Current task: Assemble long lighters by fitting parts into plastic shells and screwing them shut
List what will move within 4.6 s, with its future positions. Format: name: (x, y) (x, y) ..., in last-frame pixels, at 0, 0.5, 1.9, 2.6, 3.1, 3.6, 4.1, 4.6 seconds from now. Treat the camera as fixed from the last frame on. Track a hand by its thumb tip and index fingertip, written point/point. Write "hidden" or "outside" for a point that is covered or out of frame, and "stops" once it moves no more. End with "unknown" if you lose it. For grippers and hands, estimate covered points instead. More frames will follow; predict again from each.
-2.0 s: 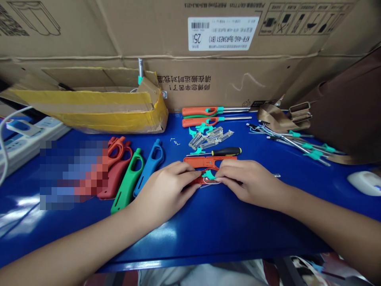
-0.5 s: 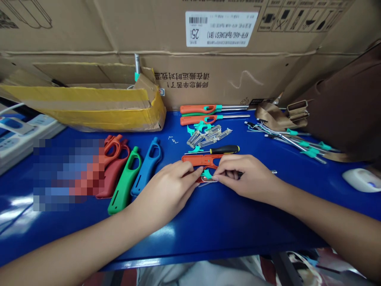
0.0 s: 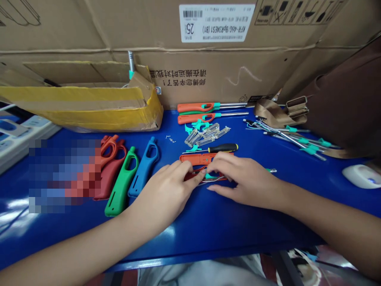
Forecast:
left hand: (196, 185)/(205, 174) (199, 186)/(206, 175) (200, 188)/(207, 185) (201, 190)/(210, 184) stops
right hand: (212, 183)/(207, 176) (216, 179)/(214, 180) (216, 179)/(214, 181) stops

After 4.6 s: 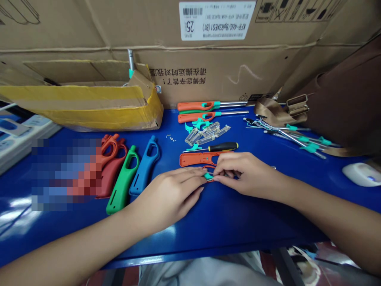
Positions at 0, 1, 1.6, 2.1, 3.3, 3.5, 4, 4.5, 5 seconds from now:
teal trigger: (208, 176) (208, 175) (214, 174) hidden (218, 178) stops
clear gas tank: hidden hidden (230, 133) (210, 173) (204, 173) stops
left hand: (203, 189)/(211, 184) (201, 188)/(206, 185) (197, 186)/(202, 174) (208, 182)/(201, 166) (200, 175)/(207, 174) stops
right hand: (216, 176)/(217, 181) (228, 142)/(219, 134) (235, 137)/(234, 135) (217, 178)/(210, 172) (216, 173)/(219, 177) (217, 173)/(220, 177) stops

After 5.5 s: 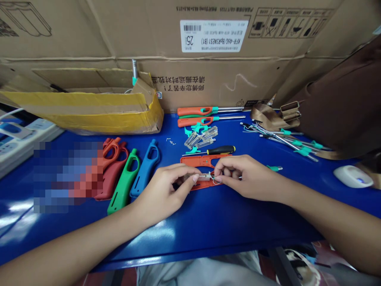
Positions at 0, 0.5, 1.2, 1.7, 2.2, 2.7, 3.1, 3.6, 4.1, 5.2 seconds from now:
right hand: (216, 177)/(218, 182) (217, 178)/(218, 183) (217, 178)/(217, 183) (216, 179)/(217, 184) (216, 178)/(216, 183) (217, 171)/(213, 176) (215, 173)/(212, 178) (214, 171)/(212, 176) (214, 173)/(213, 179) (216, 175)/(211, 173)

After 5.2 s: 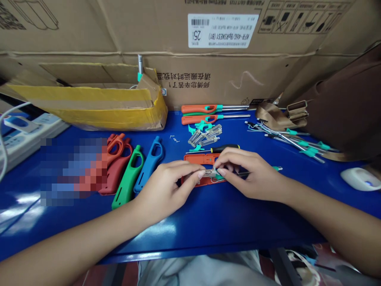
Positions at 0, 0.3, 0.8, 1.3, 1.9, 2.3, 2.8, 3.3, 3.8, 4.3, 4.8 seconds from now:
orange shell cover half: (207, 158) (207, 158) (207, 158) (207, 158) (207, 158) (207, 158) (207, 158) (207, 158) (212, 159) (214, 168) (209, 170)
clear gas tank: (208, 173) (206, 176) (206, 182) (203, 181) (206, 180) (207, 180) (206, 180) (202, 178) (201, 177) hidden hidden
left hand: (203, 175)/(210, 176) (204, 175)/(201, 187) (204, 182)/(206, 186) (205, 185)/(208, 181) (205, 185)/(206, 182) (207, 186)/(211, 183) (209, 186)/(209, 184) (201, 181)/(202, 176) (199, 174)/(206, 157) (200, 177)/(204, 164) (200, 179)/(203, 169)
right hand: (220, 174)/(216, 171) (217, 179)/(212, 177) (218, 176)/(214, 174) (218, 177)/(214, 173) (214, 176)/(214, 174) (215, 176)/(213, 174) (215, 173)/(212, 175) (229, 164)/(224, 165) (227, 156)/(228, 160) (222, 177)/(216, 164) (221, 176)/(213, 166)

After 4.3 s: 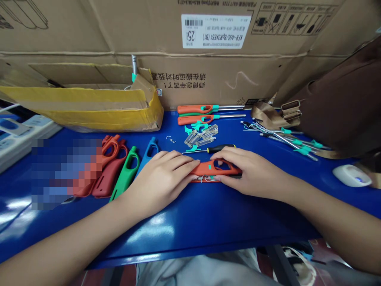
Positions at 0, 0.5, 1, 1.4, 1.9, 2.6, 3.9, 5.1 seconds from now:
orange lighter body with metal barrel: (211, 179) (210, 177) (210, 177) (210, 177) (210, 178) (207, 178) (210, 174) (212, 169)
orange shell cover half: (210, 168) (205, 170) (205, 171) (204, 174) (204, 173) (201, 174) (204, 172) (201, 168)
left hand: (196, 177)/(200, 164) (196, 179)/(199, 169) (196, 181)/(199, 170) (196, 182)/(198, 172) (193, 183)/(195, 174) (190, 182)/(193, 174) (194, 179)/(193, 175) (198, 164)/(187, 186)
right hand: (218, 177)/(212, 164) (217, 175)/(209, 166) (219, 174)/(208, 167) (222, 182)/(208, 169) (218, 180)/(207, 168) (217, 180)/(206, 169) (216, 175)/(215, 173) (214, 182)/(206, 156)

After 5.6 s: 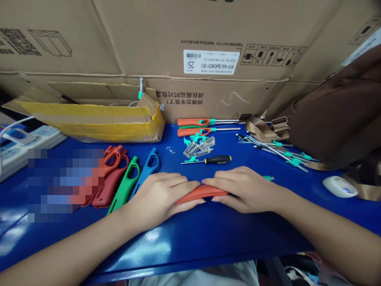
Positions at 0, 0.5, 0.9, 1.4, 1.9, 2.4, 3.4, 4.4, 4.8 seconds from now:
orange lighter body with metal barrel: (208, 192) (209, 185) (208, 186) (200, 164) (204, 176) (199, 180) (208, 186) (210, 188) (217, 186)
orange shell cover half: (201, 190) (201, 185) (202, 184) (190, 166) (194, 176) (190, 182) (199, 186) (202, 189) (210, 186)
teal trigger: hidden hidden hidden hidden hidden (201, 179) (210, 184) (216, 186) (222, 185)
black and yellow screwdriver: (213, 160) (213, 160) (213, 160) (213, 160) (213, 160) (213, 160) (207, 155) (205, 161) (222, 148)
teal barrel collar: (268, 178) (265, 170) (249, 171) (233, 171) (218, 172) (220, 177) (225, 178) (234, 178) (238, 177)
small screw: hidden hidden hidden hidden hidden hidden hidden (169, 152) (179, 163)
left hand: (201, 201)/(201, 186) (199, 195)/(199, 184) (195, 191)/(197, 182) (183, 173)/(182, 171) (190, 184)/(190, 181) (194, 184)/(187, 194) (195, 195)/(200, 180) (194, 199)/(197, 190) (194, 198)/(201, 187)
right hand: (215, 199)/(204, 184) (215, 189)/(210, 178) (212, 188)/(218, 187) (239, 157)/(232, 151) (215, 178)/(207, 169) (217, 186)/(217, 179) (222, 163)/(210, 151) (216, 167)/(207, 160) (236, 149)/(232, 144)

